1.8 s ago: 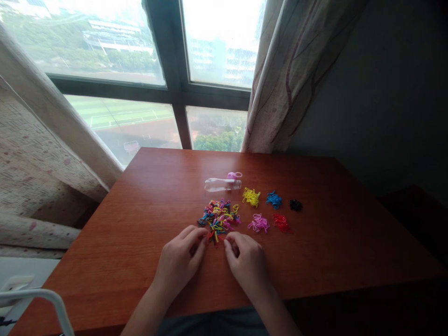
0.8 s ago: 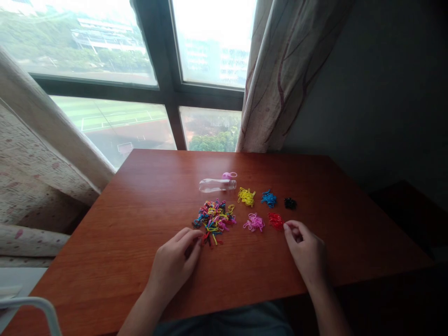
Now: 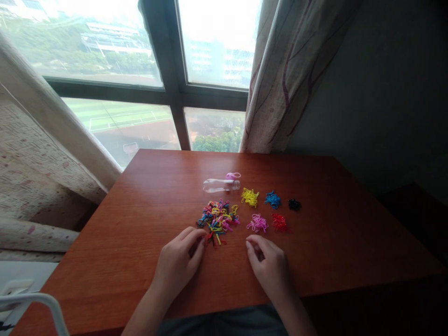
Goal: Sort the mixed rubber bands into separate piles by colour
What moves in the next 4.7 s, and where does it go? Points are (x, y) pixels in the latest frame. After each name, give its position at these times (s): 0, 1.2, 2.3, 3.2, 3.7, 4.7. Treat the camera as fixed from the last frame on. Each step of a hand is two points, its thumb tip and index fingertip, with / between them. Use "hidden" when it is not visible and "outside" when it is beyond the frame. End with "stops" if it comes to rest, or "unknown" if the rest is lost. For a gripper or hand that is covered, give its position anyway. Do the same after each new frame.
pink rubber band: hidden hidden (219, 218) (234, 220) (255, 216) hidden
left hand: (203, 241)/(208, 238) (207, 241)/(206, 242) (216, 224)/(215, 224) (229, 220)/(229, 221) (249, 213)/(251, 212) (206, 237)/(210, 237)
right hand: (252, 243)/(246, 243) (239, 244)/(233, 245) (238, 244)/(233, 246) (238, 244)/(234, 247) (240, 244)/(236, 250) (233, 247)/(228, 248)

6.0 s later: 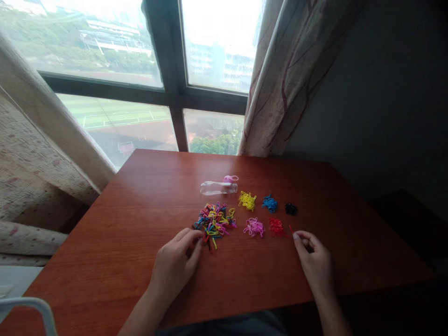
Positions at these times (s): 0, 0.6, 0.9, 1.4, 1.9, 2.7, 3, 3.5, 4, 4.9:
yellow rubber band: (214, 244) (214, 244) (214, 244) (214, 244) (214, 244) (226, 228) (231, 223) (250, 194) hidden hidden
left hand: (200, 241)/(204, 240) (200, 241)/(204, 240) (200, 241)/(204, 240) (200, 241)/(204, 239) (201, 243)/(204, 240) (214, 249)/(220, 249) (227, 225)/(231, 226) (248, 192)/(248, 194) (210, 227)/(210, 230) (200, 242)/(203, 243)
right hand: (295, 235)/(294, 237) (289, 232)/(289, 234) (275, 241)/(273, 242) (224, 253)/(220, 255) (220, 251)/(218, 253) (229, 253)/(222, 253) (228, 253)/(221, 256) (228, 253)/(220, 254) (227, 253)/(220, 256) (212, 251)/(209, 254)

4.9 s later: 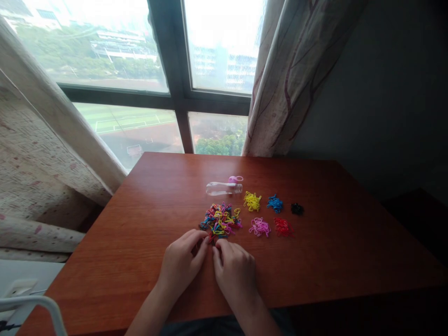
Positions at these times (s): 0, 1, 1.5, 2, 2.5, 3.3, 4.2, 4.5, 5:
black rubber band: (214, 244) (303, 213) hidden hidden hidden hidden hidden hidden hidden
red rubber band: (220, 246) (220, 246) (220, 246) (220, 246) (220, 246) (220, 246) (281, 225) (285, 227) hidden
right hand: (219, 250)/(216, 252) (307, 213)/(306, 214) (306, 211)/(305, 212) (255, 242)/(250, 246) (244, 248)/(238, 250) (240, 249)/(235, 251) (281, 232)/(280, 234) (289, 229)/(288, 230) (258, 242)/(254, 245)

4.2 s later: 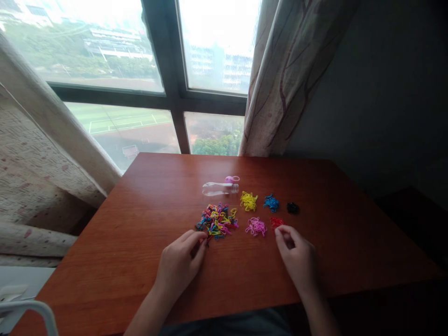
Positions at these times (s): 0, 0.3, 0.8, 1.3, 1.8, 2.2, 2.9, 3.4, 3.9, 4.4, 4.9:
yellow rubber band: hidden hidden hidden hidden (214, 230) (225, 223) (245, 195) hidden hidden hidden hidden
blue rubber band: hidden hidden hidden hidden hidden hidden hidden (219, 237) (216, 237) (217, 238) (263, 216)
left hand: (204, 243)/(207, 240) (204, 242)/(207, 240) (204, 241)/(208, 240) (211, 237)/(214, 235) (211, 236)/(212, 236) (222, 227)/(223, 227) (241, 198)/(241, 199) (205, 233)/(208, 233) (202, 239)/(207, 238) stops
right hand: (277, 232)/(276, 234) (285, 228)/(284, 229) (254, 242)/(250, 246) (247, 247)/(243, 250) (247, 247)/(242, 250) (246, 248)/(242, 250) (246, 247)/(242, 250) (243, 248)/(239, 252) (220, 241)/(221, 245) (224, 241)/(222, 245) (269, 222)/(267, 224)

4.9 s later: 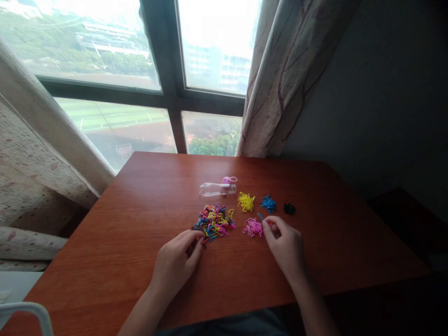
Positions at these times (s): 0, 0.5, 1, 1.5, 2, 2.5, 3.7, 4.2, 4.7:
blue rubber band: (260, 217) (270, 199) hidden hidden hidden hidden hidden hidden hidden
pink rubber band: hidden hidden hidden hidden hidden (214, 240) (257, 223) hidden hidden
left hand: (201, 242)/(204, 240) (200, 241)/(204, 240) (200, 241)/(205, 240) (197, 238)/(200, 237) (201, 241)/(204, 239) (211, 241)/(215, 240) (254, 221)/(256, 224) (218, 222)/(222, 222) (204, 245)/(208, 242)
right hand: (266, 223)/(264, 225) (276, 199)/(275, 201) (271, 211)/(269, 213) (239, 245)/(234, 249) (238, 247)/(234, 250) (238, 247)/(233, 249) (240, 248)/(237, 253) (239, 247)/(233, 250) (237, 247)/(232, 249)

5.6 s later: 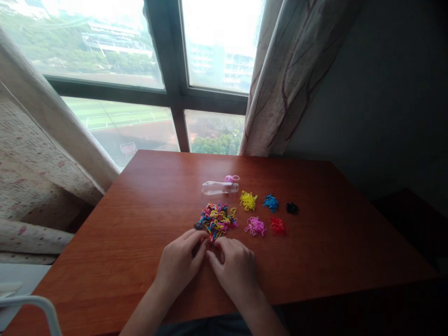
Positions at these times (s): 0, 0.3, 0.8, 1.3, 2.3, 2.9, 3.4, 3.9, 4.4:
black rubber band: hidden hidden hidden hidden (220, 246) (227, 245) (299, 207) hidden hidden
right hand: (212, 252)/(216, 251) (218, 248)/(216, 251) (219, 247)/(218, 251) (218, 247)/(214, 244) (228, 250)/(224, 249) (236, 248)/(232, 251) (303, 208)/(304, 210) (302, 214)/(302, 216) (240, 245)/(236, 248)

